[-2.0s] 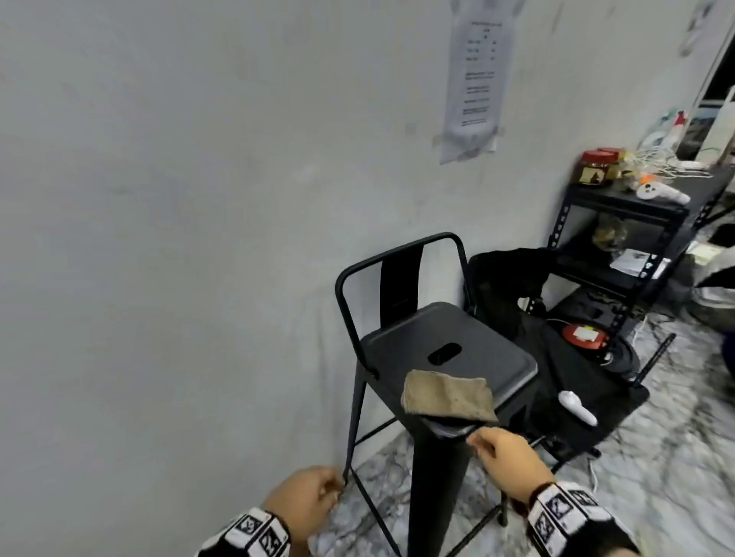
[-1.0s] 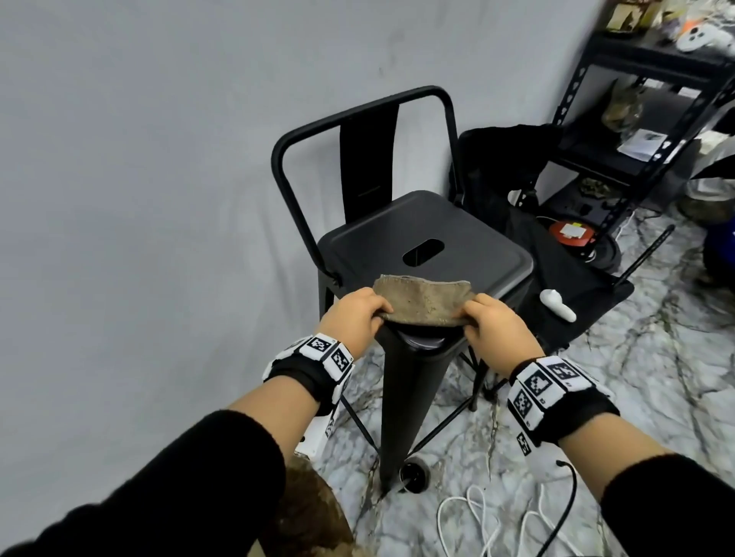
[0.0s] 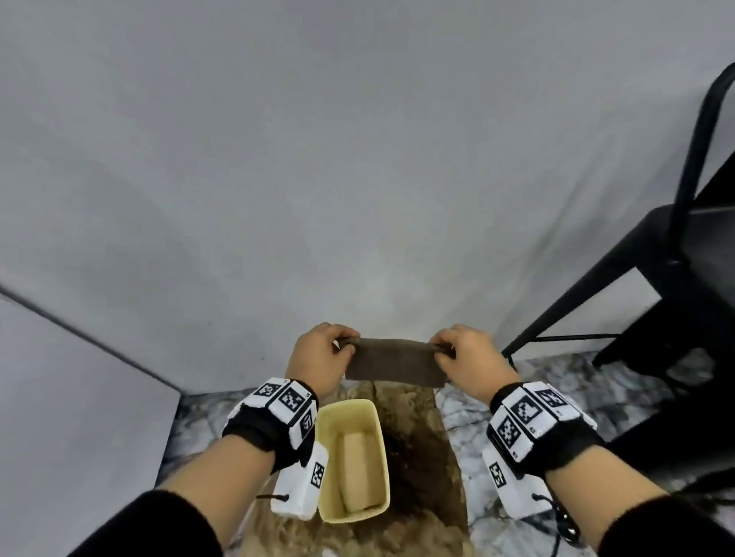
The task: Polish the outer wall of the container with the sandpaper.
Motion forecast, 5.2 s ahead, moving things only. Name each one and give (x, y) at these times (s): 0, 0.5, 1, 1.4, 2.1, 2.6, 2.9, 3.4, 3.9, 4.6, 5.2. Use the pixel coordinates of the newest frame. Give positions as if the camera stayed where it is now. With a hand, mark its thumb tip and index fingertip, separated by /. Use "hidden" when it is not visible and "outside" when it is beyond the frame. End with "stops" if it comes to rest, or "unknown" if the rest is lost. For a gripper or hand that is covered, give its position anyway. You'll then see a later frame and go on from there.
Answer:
brown sandpaper sheet: (395, 361) (366, 385) (372, 441) (377, 492) (381, 481) (404, 479) (402, 484) (350, 485) (364, 480) (371, 485) (373, 492)
yellow plastic container: (351, 459) (351, 459) (351, 459) (351, 459) (351, 459) (351, 459) (346, 463) (331, 466) (354, 459) (360, 458) (370, 464)
left hand: (350, 344)/(359, 335) (340, 371)/(345, 364) (349, 423)/(353, 414) (373, 473)/(377, 468) (383, 476)/(383, 465) (396, 491)/(390, 464) (388, 489)/(378, 458) (343, 468)/(339, 449) (357, 471)/(353, 450) (356, 462)/(356, 440) (362, 469)/(362, 450)
right hand: (439, 351)/(429, 345) (396, 372)/(389, 369) (396, 429)/(389, 423) (382, 473)/(377, 464) (387, 471)/(385, 453) (412, 469)/(409, 451) (408, 474)/(406, 456) (354, 472)/(345, 457) (365, 476)/(359, 460) (368, 482)/(365, 462) (371, 489)/(369, 462)

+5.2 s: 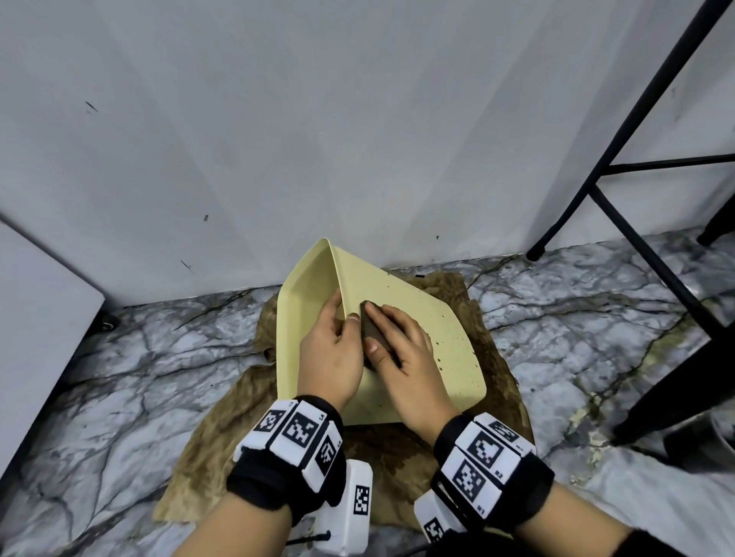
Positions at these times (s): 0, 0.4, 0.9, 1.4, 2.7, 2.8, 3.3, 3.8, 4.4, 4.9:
brown sandpaper sheet: (371, 332) (397, 343) (433, 344) (358, 338) (372, 328) (371, 329) (438, 334) (402, 324) (448, 332) (442, 335)
left hand: (350, 311)/(351, 284) (342, 305)/(341, 282) (327, 302)/(330, 280) (332, 306)/(342, 286) (340, 305)/(342, 277) (343, 307)/(342, 280) (338, 304)/(336, 275) (350, 301)/(350, 272) (352, 304)/(350, 274) (347, 290)/(350, 279)
right hand: (368, 340)/(365, 303) (397, 354)/(394, 317) (430, 351)/(429, 323) (357, 350)/(351, 308) (371, 343)/(370, 301) (366, 342)/(362, 304) (433, 342)/(432, 312) (396, 334)/(395, 298) (446, 342)/(445, 310) (438, 346)/(439, 314)

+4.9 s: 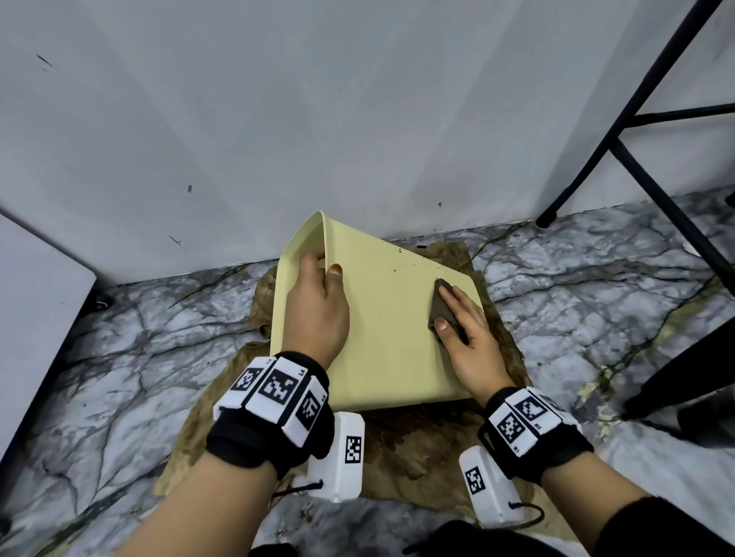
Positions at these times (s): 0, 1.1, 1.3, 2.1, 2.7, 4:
brown sandpaper sheet: (442, 309) (455, 294) (432, 290) (464, 296) (428, 286) (381, 257)
yellow plastic container: (370, 319) (370, 310) (375, 306) (384, 303) (387, 309) (396, 318)
left hand: (335, 262)/(338, 249) (334, 267)/(337, 248) (339, 264)/(343, 248) (354, 261)/(356, 244) (356, 251)/(352, 216) (361, 263)/(355, 225)
right hand: (438, 321)/(439, 286) (451, 302)/(458, 269) (429, 299)/(433, 262) (464, 301)/(468, 269) (421, 297)/(429, 254) (390, 274)/(388, 226)

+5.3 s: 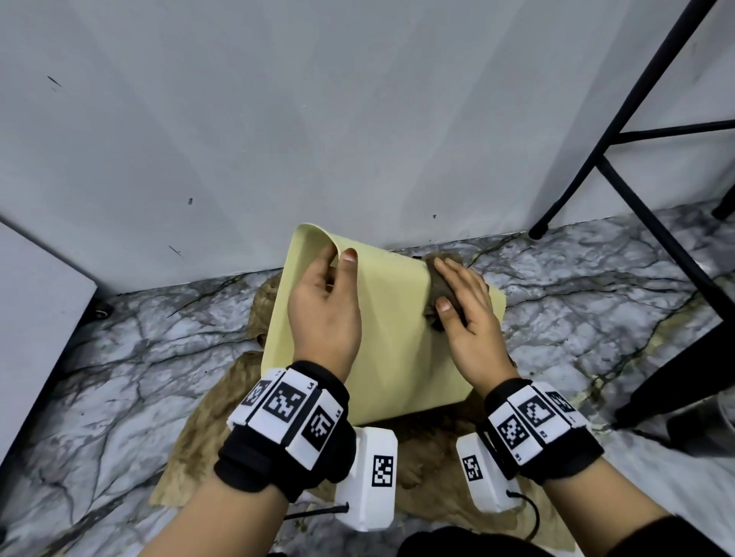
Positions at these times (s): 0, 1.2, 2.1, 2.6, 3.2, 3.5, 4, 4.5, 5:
brown sandpaper sheet: (439, 289) (465, 312) (448, 306) (463, 321) (372, 294) (413, 297) (446, 304) (380, 285) (447, 304)
yellow plastic container: (377, 324) (355, 307) (359, 307) (356, 310) (356, 307) (353, 306) (354, 306) (354, 303) (347, 305)
left hand: (349, 249)/(338, 234) (342, 249)/(336, 229) (346, 254)/(345, 234) (332, 257)/(339, 222) (332, 266)/(345, 225) (319, 266)/(329, 223) (326, 265)/(343, 222) (330, 268)/(341, 226) (325, 270)/(340, 215)
right hand: (441, 298)/(437, 260) (470, 311)/(464, 282) (449, 306)/(439, 276) (468, 319)/(459, 289) (380, 299)/(361, 260) (415, 301)/(402, 267) (446, 307)/(440, 275) (383, 296)/(372, 253) (447, 309)/(439, 277)

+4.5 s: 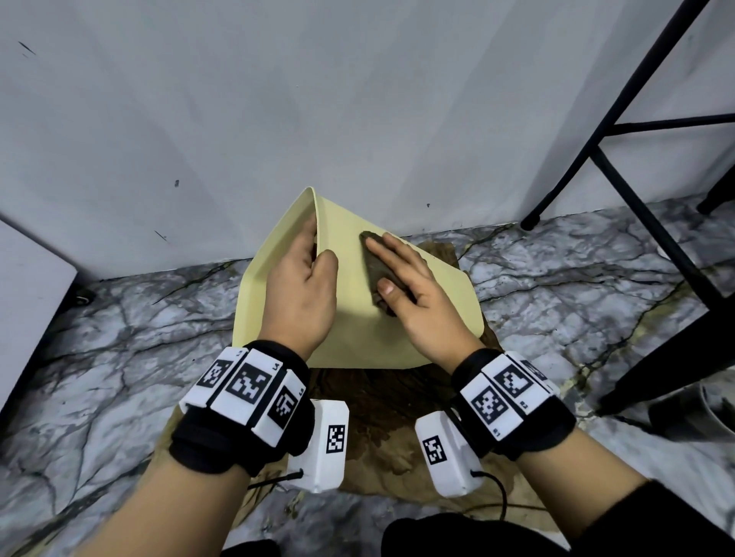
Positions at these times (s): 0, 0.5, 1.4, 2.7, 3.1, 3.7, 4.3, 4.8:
brown sandpaper sheet: (377, 271) (441, 292) (383, 260) (402, 254) (465, 288) (384, 266) (375, 271) (399, 293)
yellow plastic container: (350, 289) (343, 291) (372, 289) (374, 292) (381, 294) (365, 283) (363, 281) (365, 293)
left hand: (326, 253)/(338, 209) (320, 255)/(337, 198) (341, 243)/(331, 202) (336, 245)/(325, 204) (327, 243)/(324, 201) (352, 250)/(350, 211) (355, 248)/(343, 216) (351, 262)/(345, 233)
right hand: (380, 282)/(369, 238) (442, 297)/(435, 265) (387, 270)/(376, 229) (409, 262)/(397, 224) (470, 291)/(462, 259) (388, 270)/(381, 226) (378, 278)/(367, 233) (401, 297)/(388, 261)

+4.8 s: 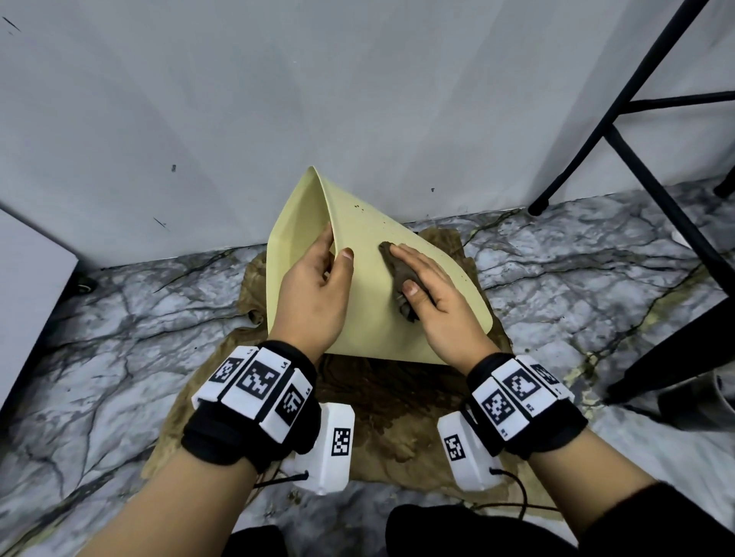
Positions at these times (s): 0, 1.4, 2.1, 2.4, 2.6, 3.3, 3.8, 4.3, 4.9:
brown sandpaper sheet: (401, 279) (452, 301) (414, 294) (381, 283) (399, 287) (411, 282) (427, 290) (456, 304) (389, 276)
yellow plastic container: (365, 279) (362, 279) (370, 274) (377, 281) (376, 282) (381, 281) (379, 279) (381, 283) (392, 286)
left hand: (350, 247)/(344, 217) (334, 257)/(328, 225) (352, 260)/(355, 223) (358, 274)/(358, 234) (354, 278)/(354, 238) (361, 276)/(363, 237) (359, 273)/(361, 237) (357, 246)/(352, 219) (363, 261)/(359, 225)
right hand: (403, 283)/(390, 246) (453, 301)/(440, 272) (419, 300)/(408, 263) (388, 291)/(374, 251) (405, 294)/(393, 256) (413, 294)/(407, 253) (426, 296)/(421, 259) (455, 311)/(460, 277) (391, 286)/(387, 242)

